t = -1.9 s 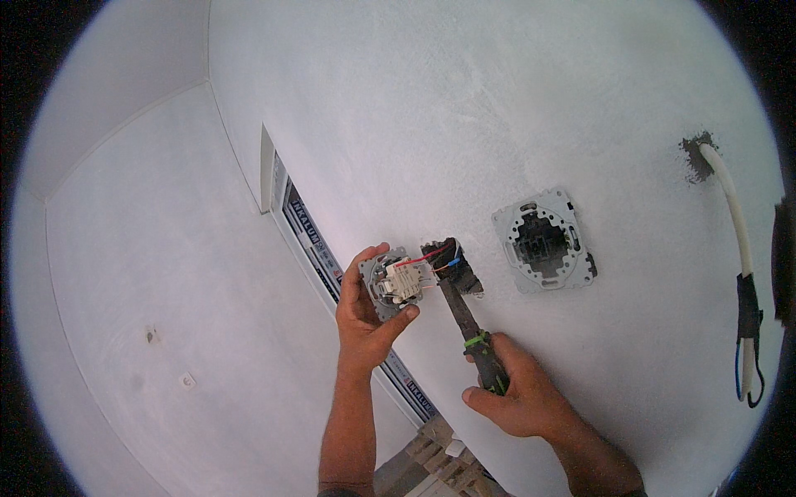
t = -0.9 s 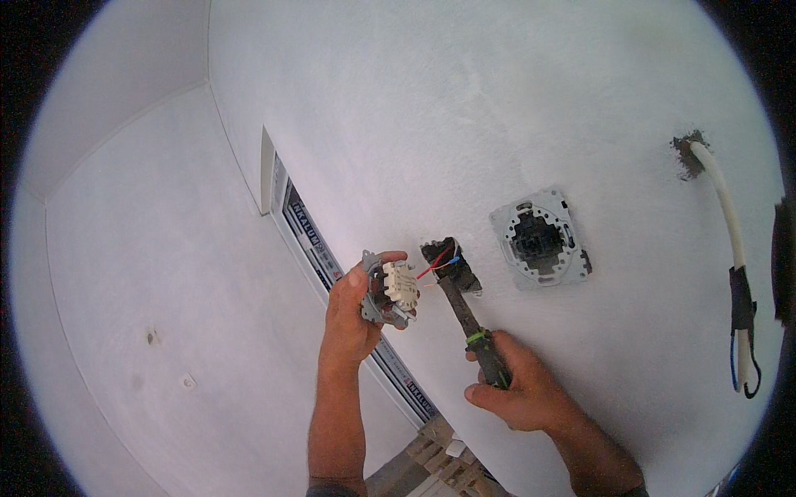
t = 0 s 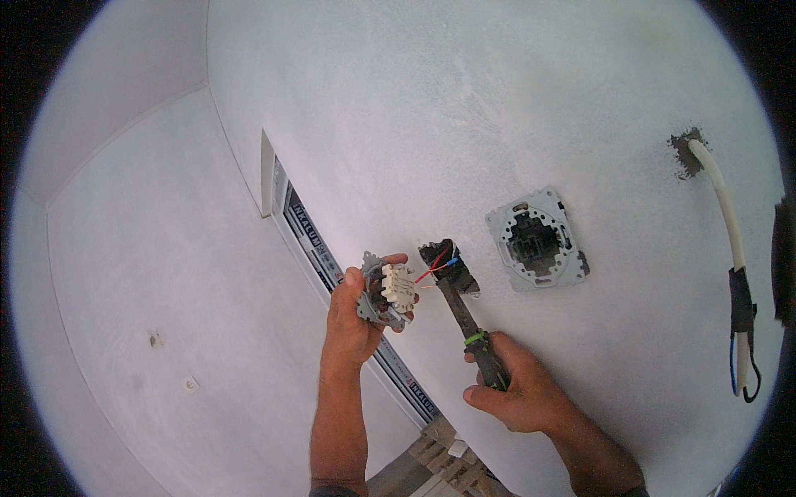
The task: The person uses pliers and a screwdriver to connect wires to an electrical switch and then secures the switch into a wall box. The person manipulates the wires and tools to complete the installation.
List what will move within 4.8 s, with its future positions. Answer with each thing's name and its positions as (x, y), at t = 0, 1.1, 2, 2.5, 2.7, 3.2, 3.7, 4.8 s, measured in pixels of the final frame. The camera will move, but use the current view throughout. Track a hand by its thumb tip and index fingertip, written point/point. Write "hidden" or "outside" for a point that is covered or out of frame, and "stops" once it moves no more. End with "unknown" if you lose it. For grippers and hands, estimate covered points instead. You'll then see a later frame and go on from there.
left hand: (342, 262)/(399, 259) (406, 332)/(383, 254) (405, 327)/(374, 246) (414, 318)/(372, 242) stops

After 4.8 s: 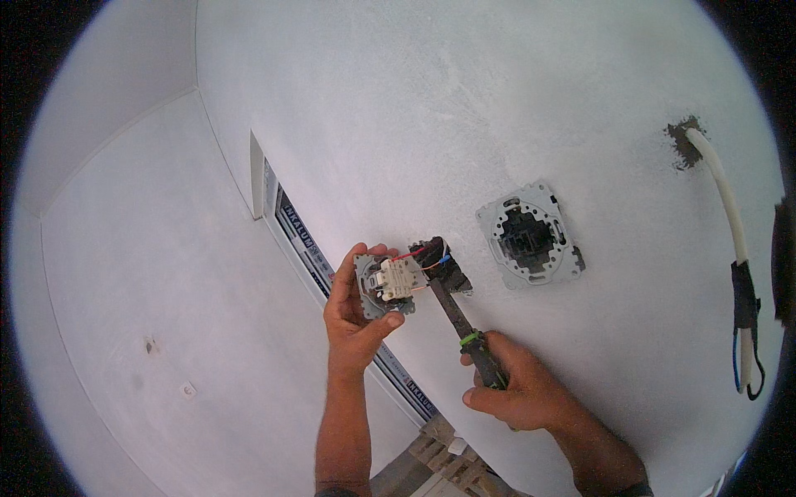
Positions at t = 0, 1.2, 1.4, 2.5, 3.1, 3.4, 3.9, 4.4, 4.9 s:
left hand: (407, 316)/(362, 244) (421, 320)/(366, 244) (423, 314)/(368, 248) (410, 297)/(377, 252) (417, 293)/(380, 248) stops
right hand: (462, 398)/(469, 359) (463, 390)/(468, 354) (460, 390)/(472, 355) (460, 387)/(469, 354) (459, 387)/(476, 353) (457, 388)/(473, 352) (459, 383)/(468, 350) (468, 389)/(481, 371) (474, 370)/(460, 345)

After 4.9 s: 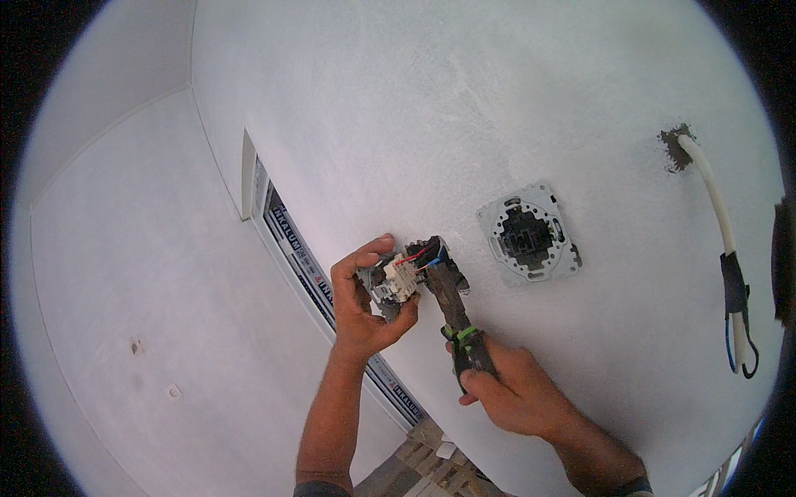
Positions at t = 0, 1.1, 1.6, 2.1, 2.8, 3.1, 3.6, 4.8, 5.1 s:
green and black pliers: (463, 333) (453, 339) (449, 340) (451, 338) (463, 350) (461, 346) (455, 347) (462, 333) (459, 335)
left hand: (414, 296)/(374, 256) (410, 293)/(369, 249) (410, 296)/(368, 250) (411, 294)/(371, 250) (410, 316)/(379, 263) (409, 307)/(377, 258) (412, 305)/(383, 261) (420, 319)/(387, 271) (416, 316)/(390, 273)
right hand: (471, 373)/(456, 349) (455, 373)/(458, 353) (443, 378)/(451, 348) (450, 373)/(457, 342) (463, 385)/(468, 353) (462, 385)/(470, 355) (460, 386)/(470, 356) (470, 369)/(473, 358) (460, 370)/(456, 361)

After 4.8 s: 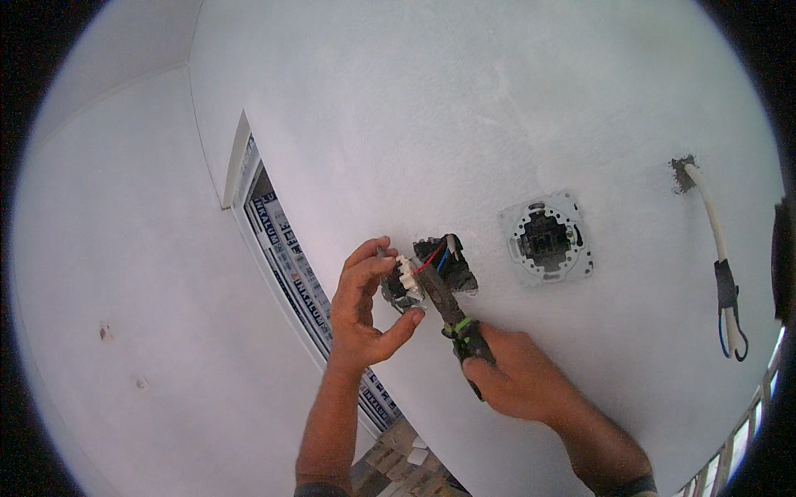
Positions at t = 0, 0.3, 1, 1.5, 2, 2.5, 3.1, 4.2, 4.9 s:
electrical switch module with metal frame: (400, 280) (402, 281) (405, 280) (404, 277) (406, 277) (406, 279) (398, 276) (435, 277) (440, 273)
green and black pliers: (461, 327) (459, 328) (458, 320) (459, 320) (458, 320) (483, 364) (482, 400) (507, 428) outside
left hand: (421, 311)/(394, 259) (416, 308)/(397, 261) (415, 303)/(402, 259) (416, 297)/(388, 245) (417, 294)/(389, 238) (422, 300)/(382, 242) (387, 281)/(373, 243) (446, 284)/(418, 254) (445, 381)/(442, 350)
right hand: (470, 361)/(470, 353) (460, 362)/(453, 355) (456, 362)/(460, 323) (459, 359)/(465, 317) (464, 357)/(467, 312) (488, 406)/(477, 378) (489, 431)/(478, 415) (503, 449)/(498, 435) outside

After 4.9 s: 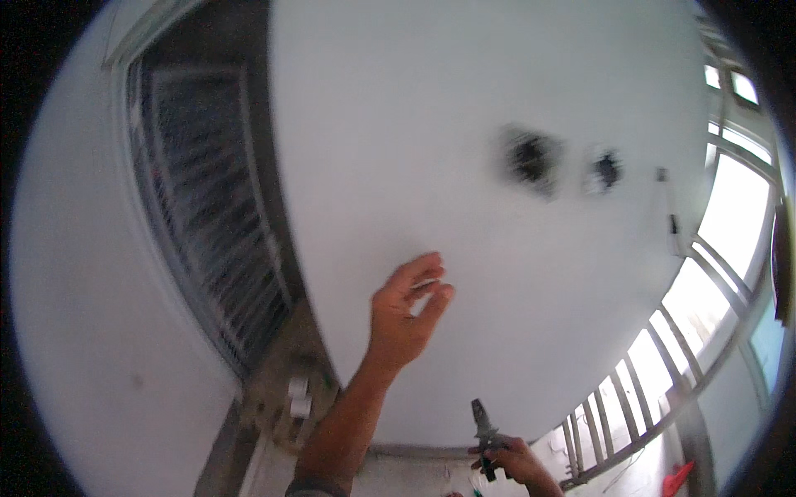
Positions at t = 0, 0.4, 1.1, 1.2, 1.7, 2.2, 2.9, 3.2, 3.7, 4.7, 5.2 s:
electrical switch module with metal frame: (530, 162) (530, 162) (530, 162) (530, 162) (530, 162) (530, 162) (530, 162) (525, 167) (516, 167) (484, 167) (481, 163)
green and black pliers: (486, 439) (436, 470) (344, 414) (331, 413) (309, 423) (305, 429) (300, 437) stops
left hand: (447, 291)/(436, 256) outside outside outside outside (345, 453)/(347, 446) (537, 203)/(470, 145) (528, 188)/(490, 146) (519, 186)/(490, 146) (496, 193)/(464, 150) (516, 169)/(452, 153)
right hand: (488, 454)/(480, 446) (439, 474)/(442, 479) (340, 421)/(346, 417) (331, 424)/(338, 413) (320, 437)/(322, 423) (411, 397)/(414, 393) (572, 228)/(568, 215) (544, 199)/(544, 166) (522, 184)/(526, 156) (504, 373)/(494, 369) (484, 397)/(476, 397)

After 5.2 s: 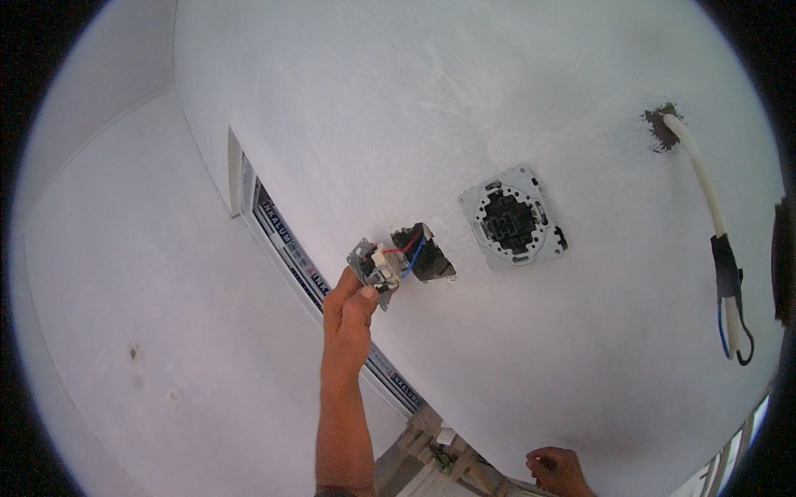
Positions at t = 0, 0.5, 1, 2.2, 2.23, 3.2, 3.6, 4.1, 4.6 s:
electrical switch module with metal frame: (377, 270) (382, 268) (403, 258) (415, 265) (415, 265) (424, 259) (429, 256) (435, 249) (440, 248)
left hand: (368, 281)/(376, 261) (376, 285)/(376, 253) (408, 288)/(391, 243) (450, 276)/(413, 249) (450, 278)/(415, 249) (431, 270)/(426, 248) (435, 271)/(428, 249) (437, 270)/(425, 251) (447, 274)/(445, 249)
right hand: (531, 460)/(529, 457) (509, 419)/(512, 410) (441, 288)/(444, 257) (435, 279)/(456, 263) (437, 279)/(457, 264) (447, 250)/(465, 245) (468, 253)/(485, 255) (483, 241)/(497, 235) (487, 236)/(506, 215)

